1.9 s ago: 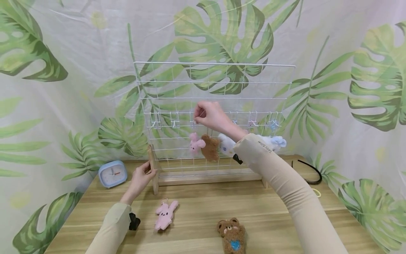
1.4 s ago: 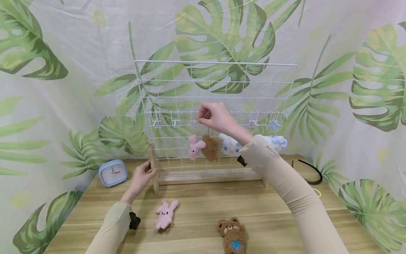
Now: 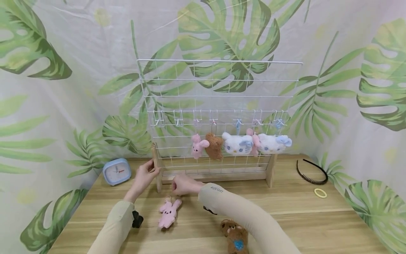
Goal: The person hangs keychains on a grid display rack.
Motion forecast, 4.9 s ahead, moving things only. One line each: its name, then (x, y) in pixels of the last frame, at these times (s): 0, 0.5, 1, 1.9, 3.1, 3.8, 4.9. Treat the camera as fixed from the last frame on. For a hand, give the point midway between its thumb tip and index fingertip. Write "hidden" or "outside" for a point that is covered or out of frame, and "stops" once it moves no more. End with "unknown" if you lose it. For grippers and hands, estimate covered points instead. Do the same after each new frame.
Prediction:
larger pink plush bunny keychain: (168, 214) (168, 214) (169, 214) (172, 200) (176, 150) (183, 146) (179, 146)
right hand: (168, 192) (167, 194) (167, 195) (167, 177) (172, 122) (174, 120) (211, 198)

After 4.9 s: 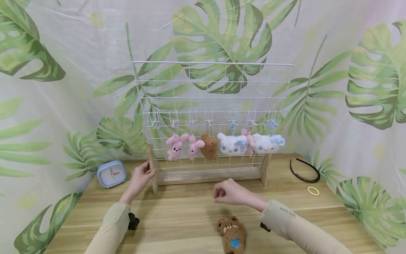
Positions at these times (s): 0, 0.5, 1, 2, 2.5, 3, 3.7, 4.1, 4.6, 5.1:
brown plush bear keychain with blue heart: (232, 235) (232, 235) (232, 235) (223, 219) (199, 191) (180, 165) (158, 145) stops
right hand: (208, 198) (214, 216) (217, 213) (209, 194) (196, 174) (173, 145) (149, 122) (148, 120) (153, 123) (182, 156)

